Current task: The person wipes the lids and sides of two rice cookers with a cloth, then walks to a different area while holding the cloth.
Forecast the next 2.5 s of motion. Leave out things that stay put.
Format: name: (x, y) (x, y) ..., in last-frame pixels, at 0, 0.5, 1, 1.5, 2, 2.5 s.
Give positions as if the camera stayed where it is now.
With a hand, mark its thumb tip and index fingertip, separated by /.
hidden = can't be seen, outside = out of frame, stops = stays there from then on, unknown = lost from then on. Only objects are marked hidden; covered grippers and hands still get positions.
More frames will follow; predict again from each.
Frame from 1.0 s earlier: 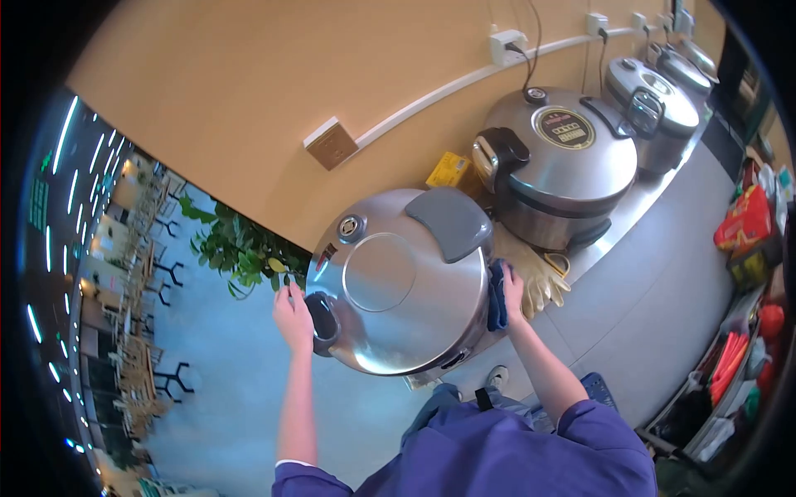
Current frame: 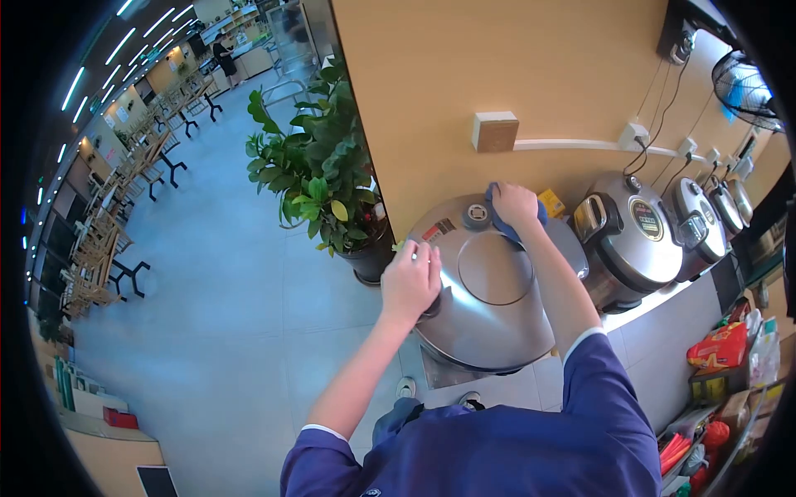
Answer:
blue cleaning cloth: (504, 217) (502, 285) (485, 374) (588, 440) (647, 426) (702, 387)
left hand: (437, 252)/(427, 256) (443, 259)/(432, 258) (441, 258)/(432, 262) (534, 307)/(520, 323) (644, 437)/(655, 420) (704, 391)/(705, 386)
right hand: (494, 187)/(498, 187) (496, 266)/(506, 270) (483, 361)/(491, 366) (600, 437)/(602, 432) (643, 431)/(639, 423) (700, 391)/(699, 397)

